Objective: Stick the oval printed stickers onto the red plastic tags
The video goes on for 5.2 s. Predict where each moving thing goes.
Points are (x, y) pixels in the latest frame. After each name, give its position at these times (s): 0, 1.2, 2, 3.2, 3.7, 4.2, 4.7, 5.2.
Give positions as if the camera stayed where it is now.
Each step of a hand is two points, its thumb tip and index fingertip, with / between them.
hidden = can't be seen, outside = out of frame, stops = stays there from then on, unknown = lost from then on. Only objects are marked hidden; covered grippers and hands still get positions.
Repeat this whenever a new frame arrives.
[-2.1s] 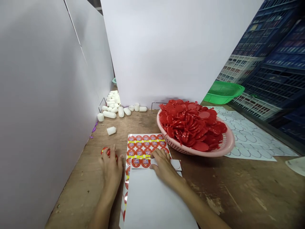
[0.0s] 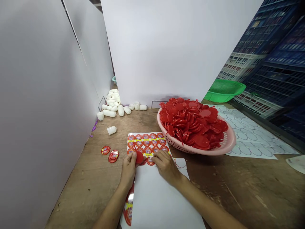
oval sticker sheet: (164, 198) (159, 198) (159, 198) (164, 194) (165, 196) (165, 197) (166, 192) (166, 193)
red plastic tag: (139, 157) (144, 159) (145, 159) (126, 156) (119, 158) stops
oval printed sticker: (151, 161) (144, 158) (145, 158) hidden hidden hidden hidden hidden
left hand: (137, 152)/(139, 157) (143, 155)/(144, 151) (147, 156)/(145, 153) (128, 151)/(128, 150) (146, 155)/(147, 158) (144, 152)/(140, 161) stops
right hand: (155, 158)/(152, 162) (149, 155)/(152, 150) (149, 156)/(150, 153) (154, 159)/(150, 156) (154, 156)/(148, 154) (150, 157)/(148, 156) (150, 157)/(145, 160) (149, 158)/(145, 158)

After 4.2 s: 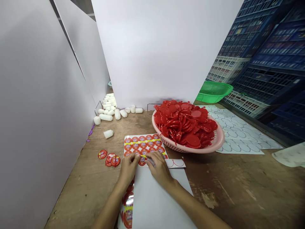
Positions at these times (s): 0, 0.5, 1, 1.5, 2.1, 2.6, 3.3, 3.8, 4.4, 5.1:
oval sticker sheet: (161, 197) (163, 192) (163, 193) (162, 194) (161, 194) (162, 194) (165, 189) stops
red plastic tag: hidden hidden hidden hidden hidden hidden hidden (165, 124) (142, 154) (142, 156)
oval printed sticker: (142, 161) (142, 161) (142, 161) (142, 161) (142, 161) (143, 158) (145, 159) (151, 161) (158, 142) (141, 154)
left hand: (140, 154)/(137, 163) (140, 155)/(137, 164) (140, 155)/(135, 163) (139, 155)/(135, 164) (139, 156)/(137, 164) (144, 160)/(141, 168) (138, 153)/(141, 161) (164, 127)/(169, 129) (145, 156)/(140, 152) (143, 155)/(141, 147)
right hand: (147, 159)/(144, 158) (146, 159)/(142, 161) (145, 159)/(142, 160) (146, 160)/(141, 159) (145, 160)/(142, 160) (150, 157)/(147, 157) (150, 159)/(146, 162) (155, 160)/(152, 162) (148, 149)/(155, 142) (146, 154)/(147, 142)

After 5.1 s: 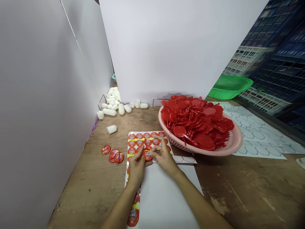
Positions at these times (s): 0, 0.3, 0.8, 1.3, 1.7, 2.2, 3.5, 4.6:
oval sticker sheet: (169, 196) (169, 196) (169, 196) (169, 196) (169, 196) (169, 196) (167, 206) (153, 207)
red plastic tag: (147, 155) (147, 155) (147, 155) (147, 155) (148, 158) (149, 162) (115, 163) (115, 163)
oval printed sticker: (147, 155) (147, 155) (147, 155) (147, 155) (148, 158) (149, 162) hidden hidden
left hand: (148, 154)/(145, 145) (148, 155)/(147, 146) (146, 156)/(147, 147) (148, 153)/(146, 148) (149, 155)/(146, 153) (150, 155)/(149, 156) (151, 162)/(168, 158) (134, 171)/(130, 171)
right hand: (151, 152)/(152, 139) (152, 153)/(153, 142) (152, 153)/(152, 144) (151, 153)/(151, 144) (149, 154)/(148, 149) (148, 156)/(147, 155) (160, 147)/(159, 152) (175, 171)/(180, 176)

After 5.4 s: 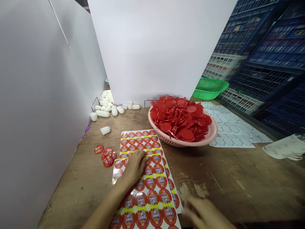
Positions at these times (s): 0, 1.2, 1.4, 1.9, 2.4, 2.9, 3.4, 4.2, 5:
oval sticker sheet: (145, 194) (146, 186) (146, 187) (146, 186) (145, 184) (144, 184) (143, 188) stops
red plastic tag: (165, 127) (165, 127) (165, 127) (165, 127) (165, 127) (165, 127) (150, 164) (142, 158) (143, 159)
oval printed sticker: hidden hidden hidden hidden (154, 158) (172, 118) (152, 140) (142, 158) (143, 158)
left hand: (146, 157)/(147, 159) (150, 153)/(151, 161) (150, 154)/(151, 161) (148, 154)/(151, 160) (148, 153)/(150, 159) (148, 160)/(153, 156) (144, 160)/(143, 150) (139, 151)/(140, 151) (143, 154)/(142, 153)

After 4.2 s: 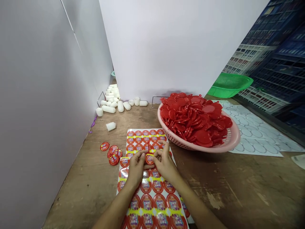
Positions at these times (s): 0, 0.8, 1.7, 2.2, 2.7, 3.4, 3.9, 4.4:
red plastic tag: (150, 160) (151, 160) (150, 163) (118, 148) (121, 150) stops
red plastic tag: hidden hidden hidden hidden hidden (206, 139) (159, 162) (148, 158)
oval printed sticker: hidden hidden hidden hidden (156, 162) (216, 131) (165, 141) (153, 149)
left hand: (147, 153)/(148, 152) (152, 156)/(150, 154) (153, 157)/(150, 157) (121, 145)/(121, 145) (150, 159)/(151, 163) (148, 157)/(152, 153) (150, 160)/(153, 153) (150, 156)/(147, 150)
right hand: (153, 157)/(156, 144) (154, 157)/(155, 146) (150, 158)/(148, 156) (158, 158)/(155, 160) (161, 157)/(156, 159) (199, 150)/(217, 136) (165, 154)/(163, 148) (157, 152)/(156, 152)

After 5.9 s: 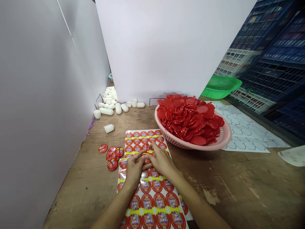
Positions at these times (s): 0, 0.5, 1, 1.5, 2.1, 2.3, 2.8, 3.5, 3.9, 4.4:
oval sticker sheet: (150, 193) (150, 193) (150, 193) (150, 193) (158, 194) (157, 194) (158, 191) (159, 190) (155, 194) (155, 194)
red plastic tag: (147, 158) (146, 162) (147, 162) (116, 152) (119, 158) stops
red plastic tag: hidden hidden hidden hidden hidden hidden hidden (207, 126) (147, 166) (149, 163)
oval printed sticker: hidden hidden hidden hidden (151, 160) (151, 161) (157, 161) (243, 118) (146, 158) (149, 161)
left hand: (147, 155)/(146, 150) (148, 156)/(147, 155) (151, 158)/(149, 158) (121, 147)/(119, 140) (143, 155)/(144, 160) (144, 155)/(144, 160) (143, 155)/(144, 161) (156, 170)/(158, 169) (146, 161)/(149, 159) (146, 157)/(148, 152)
right hand: (147, 155)/(147, 149) (147, 156)/(143, 157) (148, 155)/(147, 156) (162, 157)/(157, 159) (155, 158)/(149, 154) (156, 161)/(150, 156) (156, 162)/(155, 166) (212, 128)/(247, 121) (151, 167)/(145, 164) (152, 156)/(150, 145)

